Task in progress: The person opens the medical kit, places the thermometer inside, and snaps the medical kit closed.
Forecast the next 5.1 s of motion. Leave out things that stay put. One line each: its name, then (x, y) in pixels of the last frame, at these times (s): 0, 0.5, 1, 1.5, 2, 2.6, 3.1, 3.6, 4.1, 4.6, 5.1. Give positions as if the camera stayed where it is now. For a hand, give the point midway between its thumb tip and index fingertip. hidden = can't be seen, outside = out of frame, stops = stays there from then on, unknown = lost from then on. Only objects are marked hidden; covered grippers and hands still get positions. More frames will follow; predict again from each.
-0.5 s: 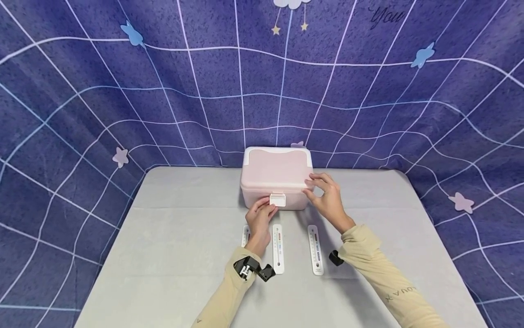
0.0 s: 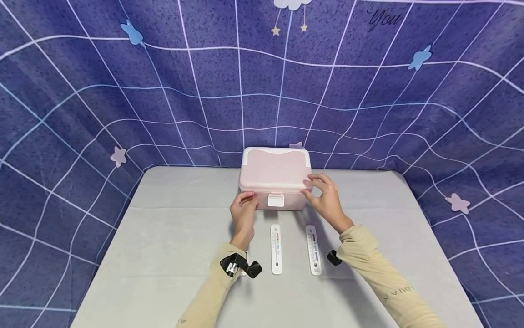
left hand: (251, 196) (239, 186) (240, 184) (239, 184) (240, 184) (240, 182) (239, 177) (239, 172) (239, 166) (238, 159) (238, 153)
right hand: (297, 186) (299, 186) (303, 185) (304, 185) (304, 184) (305, 182) (307, 178) (308, 174) (309, 167) (310, 160) (309, 153)

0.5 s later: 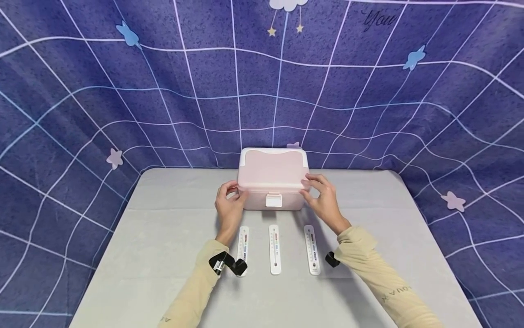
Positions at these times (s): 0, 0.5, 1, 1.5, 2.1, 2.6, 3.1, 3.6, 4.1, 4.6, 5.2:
left hand: (237, 187) (237, 184) (237, 184) (238, 184) (237, 182) (236, 177) (236, 173) (236, 166) (235, 159) (236, 153) (235, 147)
right hand: (296, 186) (300, 185) (301, 185) (301, 184) (303, 182) (305, 178) (305, 174) (306, 167) (307, 160) (306, 153) (308, 147)

